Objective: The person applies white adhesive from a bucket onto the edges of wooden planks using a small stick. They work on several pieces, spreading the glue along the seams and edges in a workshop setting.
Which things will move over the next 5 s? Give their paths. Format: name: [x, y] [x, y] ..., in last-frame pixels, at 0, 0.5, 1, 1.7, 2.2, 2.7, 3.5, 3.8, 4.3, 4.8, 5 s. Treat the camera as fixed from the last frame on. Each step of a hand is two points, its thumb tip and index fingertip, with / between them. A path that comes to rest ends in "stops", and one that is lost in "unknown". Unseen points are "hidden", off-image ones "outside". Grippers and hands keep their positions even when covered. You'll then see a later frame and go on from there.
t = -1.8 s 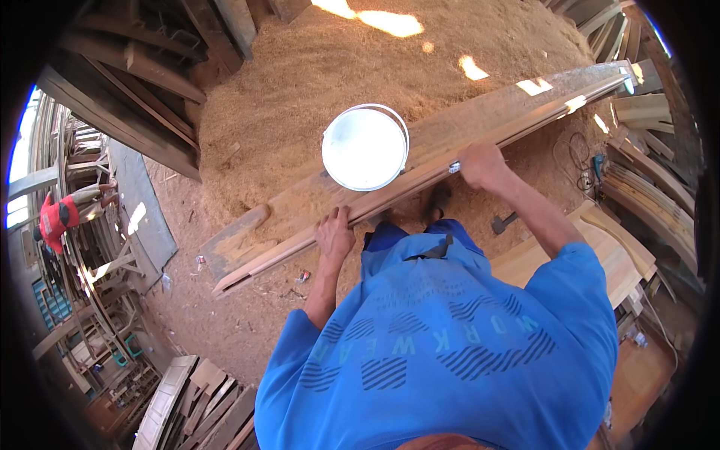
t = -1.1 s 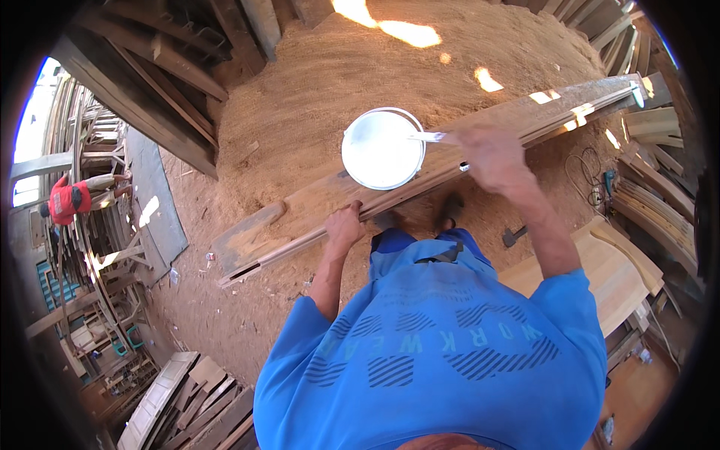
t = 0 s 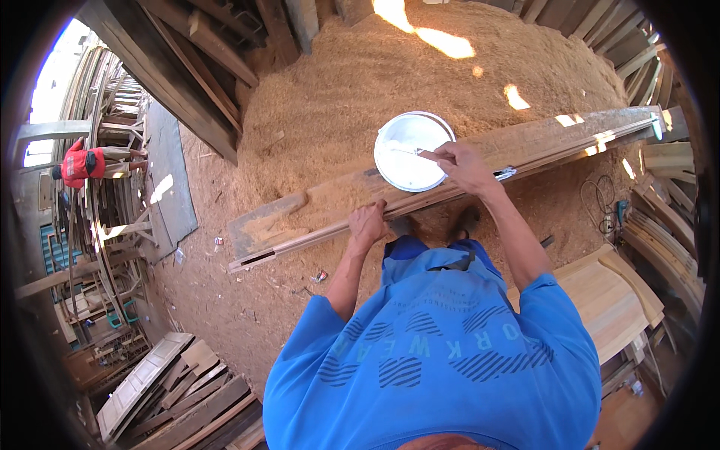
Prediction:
small wooden glue stick: [421, 153] [524, 174] [512, 175] [498, 176] [502, 174] [507, 173] [515, 169] [514, 174] [514, 181] [513, 189] [517, 190]
right hand: [440, 163]/[437, 155] [546, 184]/[546, 179] [507, 183]/[505, 178] [515, 184]/[514, 179] [507, 185]/[507, 182] [522, 173]/[521, 169] [532, 173]/[530, 166] [515, 171]/[514, 167] [520, 177]/[519, 171] [526, 205]/[526, 201] [525, 209]/[523, 205]

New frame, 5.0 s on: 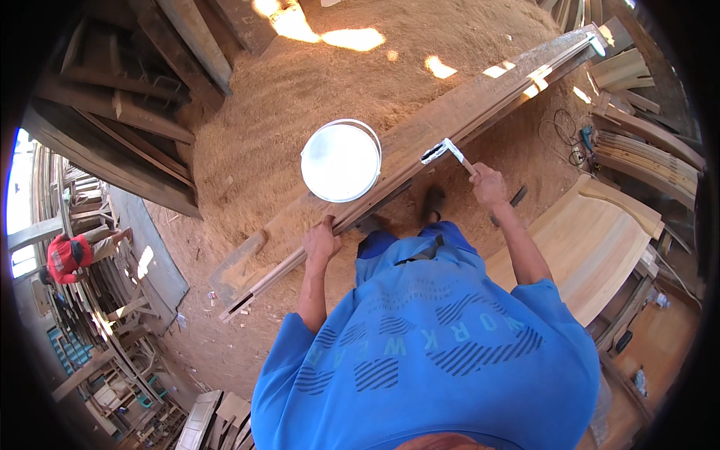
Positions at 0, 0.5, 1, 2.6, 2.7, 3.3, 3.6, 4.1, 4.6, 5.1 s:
small wooden glue stick: [462, 159] [448, 170] [444, 166] [457, 165] [457, 164] [443, 155] [442, 148] hidden hidden hidden
right hand: [476, 175]/[474, 172] [458, 186]/[454, 182] [455, 184]/[451, 179] [474, 175]/[473, 172] [475, 175]/[474, 171] [462, 155]/[459, 151] [458, 145]/[457, 141] [454, 147]/[450, 140] [449, 148]/[446, 140] [455, 144]/[452, 139]

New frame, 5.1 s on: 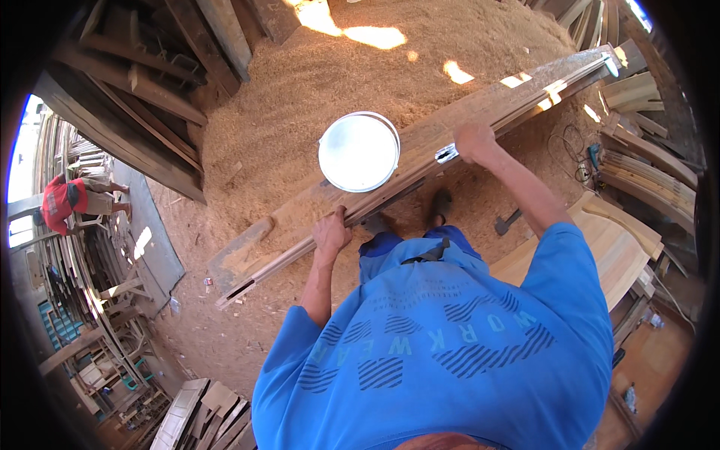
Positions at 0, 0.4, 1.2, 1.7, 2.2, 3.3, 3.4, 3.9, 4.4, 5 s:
right hand: [471, 148]/[468, 142] [467, 149]/[465, 144] [486, 142]/[483, 136] [480, 151]/[475, 147] [468, 147]/[466, 141] [475, 147]/[473, 142] [471, 153]/[469, 146] [480, 149]/[476, 144] [476, 152]/[473, 146] [477, 159]/[473, 154]

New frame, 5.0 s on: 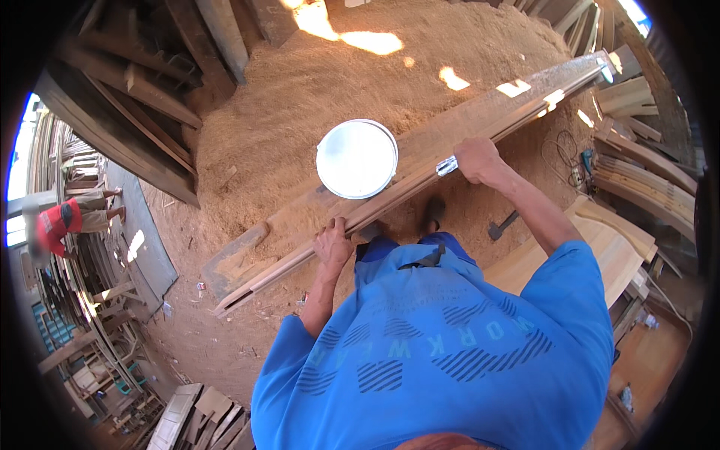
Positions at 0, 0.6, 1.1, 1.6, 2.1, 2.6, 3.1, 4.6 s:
small wooden glue stick: [456, 158] [455, 159] [468, 177] [469, 182] [455, 188] [444, 188] [442, 189] [446, 162]
right hand: [473, 167]/[470, 163] [474, 160]/[470, 155] [488, 193]/[485, 189] [483, 201]/[479, 196] [470, 206]/[466, 201] [462, 207]/[460, 200] [464, 208]/[463, 204] [468, 158]/[465, 152]

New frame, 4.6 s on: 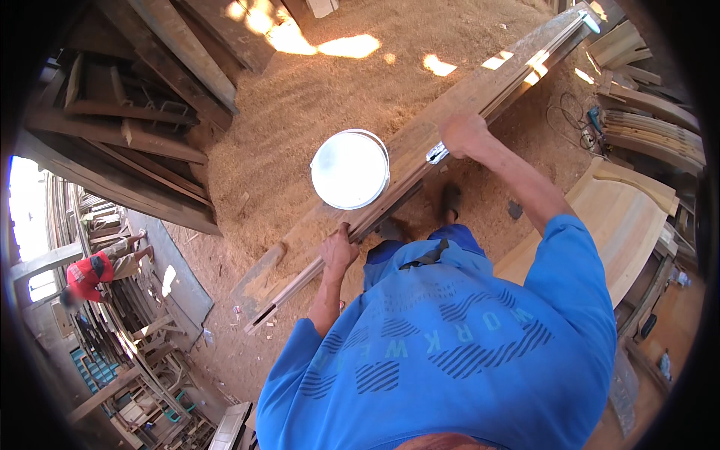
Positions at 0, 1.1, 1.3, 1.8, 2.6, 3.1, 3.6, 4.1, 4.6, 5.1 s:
small wooden glue stick: [441, 152] [452, 171] [487, 140] [447, 138] [385, 144] [363, 147] [363, 126] [388, 166] [360, 152] [380, 162]
left hand: [354, 241]/[347, 226] [358, 239]/[347, 214] [354, 242]/[342, 215] [350, 243]/[340, 221] [346, 240]/[330, 220] [323, 256]/[306, 237] [275, 308]/[266, 290] [277, 308]/[263, 297] [278, 311]/[263, 300] [278, 311]/[260, 294]
right hand: [463, 143]/[459, 138] [469, 184]/[468, 180] [474, 166]/[477, 153] [452, 166]/[453, 146] [409, 146]/[391, 136] [383, 143]/[378, 129] [383, 164]/[399, 138] [386, 170]/[406, 160] [364, 154]/[374, 150] [392, 177]/[397, 163]

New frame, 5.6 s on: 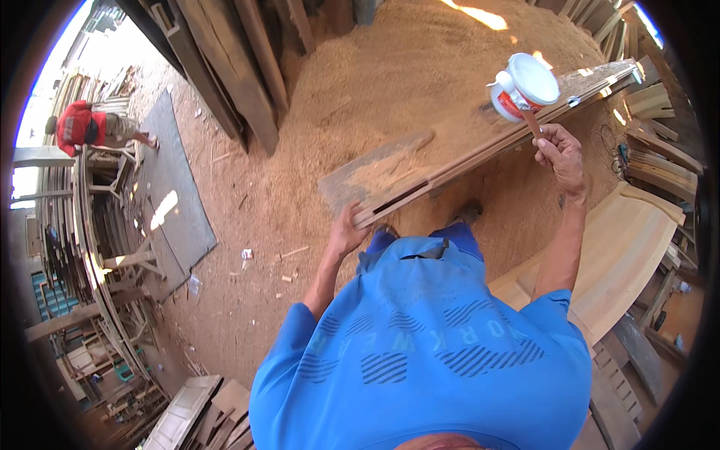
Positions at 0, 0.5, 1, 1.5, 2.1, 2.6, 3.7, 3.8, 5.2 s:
small wooden glue stick: [526, 112] [431, 188] [416, 188] [405, 192] hidden hidden [422, 219] [428, 214] [549, 96]
long grooved wooden plank with slots: [538, 120] [522, 127] [520, 127] [523, 125] [531, 126] [539, 126] [537, 126] [536, 127] [537, 119]
left hand: [371, 227]/[356, 201] [375, 227]/[366, 211] [376, 226]/[367, 210] [377, 224]/[368, 210] [374, 222]/[365, 209] [369, 220]/[361, 207] [371, 229]/[362, 215] stops
right hand: [538, 140]/[535, 132] [459, 184]/[456, 179] [439, 180]/[437, 179] [426, 190]/[424, 190] [408, 190]/[407, 189] [405, 185]/[405, 185] [450, 229]/[450, 225] [453, 225]/[453, 222] [558, 103]/[562, 105]

